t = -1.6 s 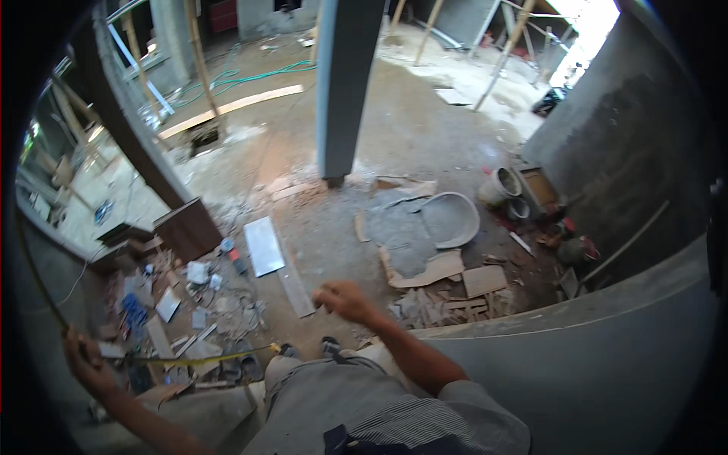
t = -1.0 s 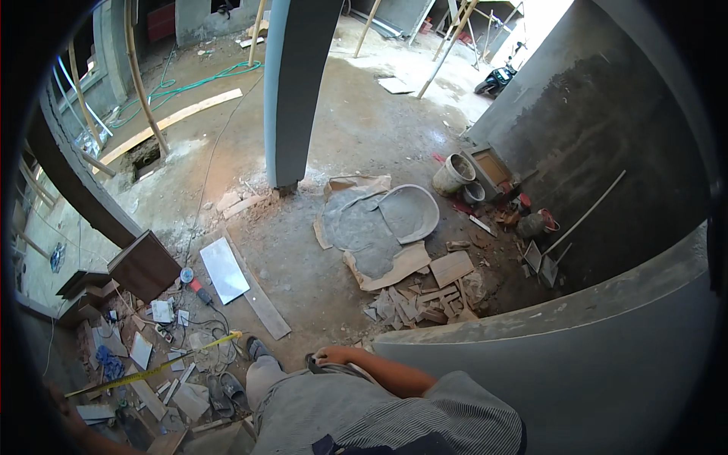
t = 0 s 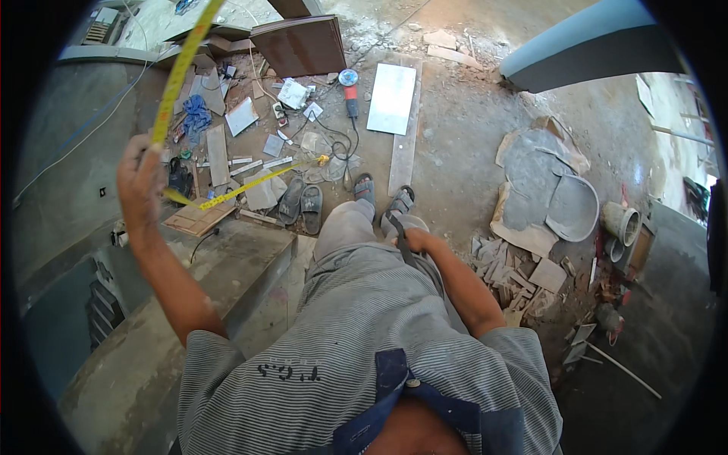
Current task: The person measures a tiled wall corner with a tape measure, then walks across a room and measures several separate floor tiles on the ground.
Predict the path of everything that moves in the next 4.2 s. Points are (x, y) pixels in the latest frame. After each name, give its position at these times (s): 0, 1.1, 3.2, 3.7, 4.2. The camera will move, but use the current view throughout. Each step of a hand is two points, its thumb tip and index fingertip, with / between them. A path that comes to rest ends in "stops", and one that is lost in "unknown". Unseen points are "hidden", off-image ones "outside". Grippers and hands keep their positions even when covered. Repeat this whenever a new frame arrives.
yellow tape measure: (166, 114) (365, 123) (336, 79) (355, 124) (357, 124)
small white rectangular tile: (391, 99) (391, 99) (435, 108) (479, 250) (474, 267)
left hand: (154, 145)/(158, 149) (356, 123)/(354, 124) (335, 87)/(337, 91) (348, 91)/(349, 95) (354, 88)/(356, 91)
right hand: (392, 247)/(398, 245) (426, 171)/(428, 168) (446, 114)/(450, 114) (494, 266)/(494, 268) (487, 287)/(487, 287)

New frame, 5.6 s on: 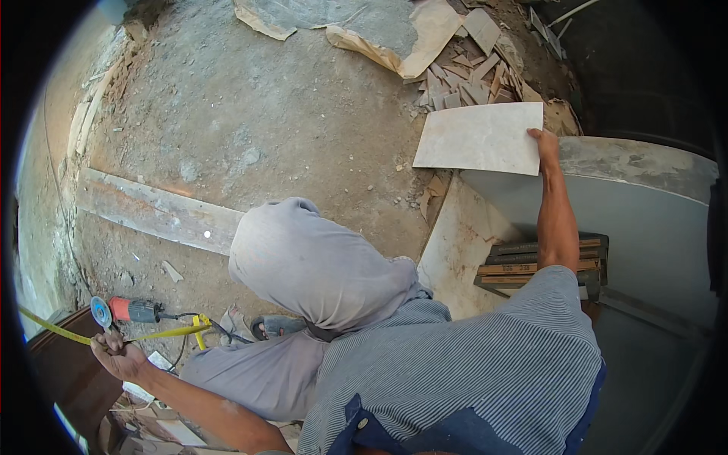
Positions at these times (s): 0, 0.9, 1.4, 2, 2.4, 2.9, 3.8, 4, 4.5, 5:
yellow tape measure: (159, 334) (90, 299) (120, 262) (179, 316) (181, 314) (130, 400) outside outside outside outside
small white rectangular tile: (481, 139) (480, 147) (403, 249) stops
large white square tile with brown back: (71, 375) (71, 375) (71, 375) (71, 375) (71, 375) (77, 377) (76, 367) (77, 368) (84, 379) (85, 402)
left hand: (93, 345)/(98, 339) (105, 316)/(110, 313) (128, 277)/(135, 277) (119, 262)/(123, 258) (119, 267)/(123, 264) (140, 402)/(140, 396) outside/(188, 454) outside stops
right hand: (531, 131)/(529, 132) (532, 147)/(536, 143) (399, 113)/(408, 104) (182, 349)/(172, 342) (86, 384)/(81, 383) unknown

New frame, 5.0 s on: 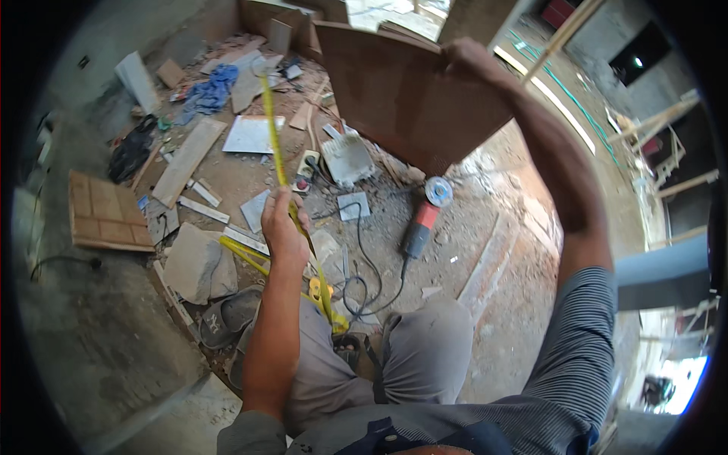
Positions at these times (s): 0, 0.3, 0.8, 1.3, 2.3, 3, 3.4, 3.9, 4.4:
yellow tape measure: (281, 176) (354, 232) (455, 229) (418, 305) (451, 259) (446, 281) (439, 311) (430, 333) (426, 330)
large white square tile with brown back: (409, 97) (500, 125) (551, 271) (533, 262) (477, 301) (479, 302) stops
left hand: (284, 187)/(290, 192) (327, 169)/(341, 173) (467, 237)/(463, 241) (461, 249)/(454, 251) (440, 265)/(431, 274) (433, 282)/(427, 285) (429, 306)/(420, 307) (420, 328)/(413, 327) (414, 322)/(411, 322)
right hand: (439, 72)/(442, 63) (576, 125)/(575, 107) (606, 290)/(616, 288) (566, 288)/(571, 292) (478, 351)/(479, 340) (480, 348)/(480, 340) (478, 343)/(485, 333) (469, 356)/(475, 348) (473, 353)/(477, 348)

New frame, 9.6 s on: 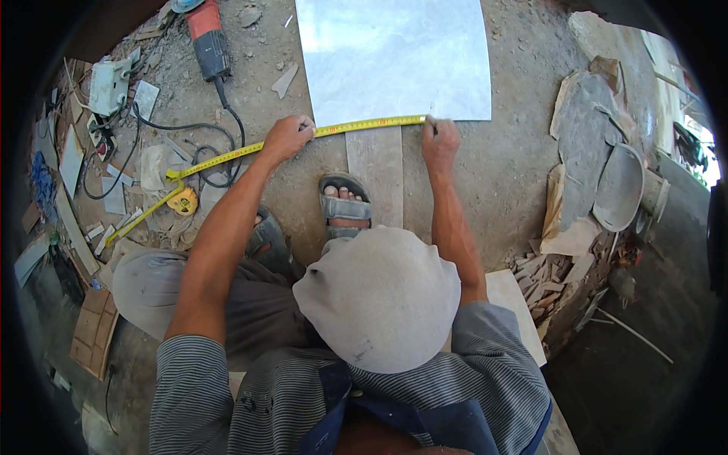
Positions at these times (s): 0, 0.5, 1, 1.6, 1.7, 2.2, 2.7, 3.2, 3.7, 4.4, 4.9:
yellow tape measure: (336, 129) (336, 130) (319, 50) outside outside stops
left hand: (314, 132)/(312, 132) (312, 131)/(310, 132) (293, 55)/(291, 59) outside outside stops
right hand: (431, 124)/(430, 122) (430, 128)/(430, 125) (439, 47)/(437, 43) outside outside stops

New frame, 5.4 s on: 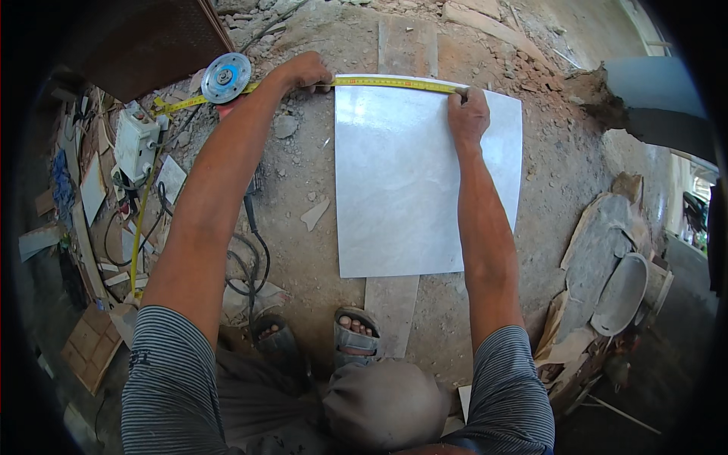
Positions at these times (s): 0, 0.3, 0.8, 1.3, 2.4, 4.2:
yellow tape measure: (353, 82) (354, 84) (361, 79) (334, 216) (243, 381) (143, 291)
left hand: (331, 81)/(327, 85) (332, 83)/(326, 86) (333, 77)/(325, 82) (308, 213)/(301, 216) (233, 305)/(229, 292) (140, 262)/(130, 254)
right hand: (457, 95)/(459, 95) (457, 95)/(459, 94) (469, 90)/(471, 88) (490, 206)/(493, 199) (440, 399)/(444, 382) (362, 246)/(360, 234)

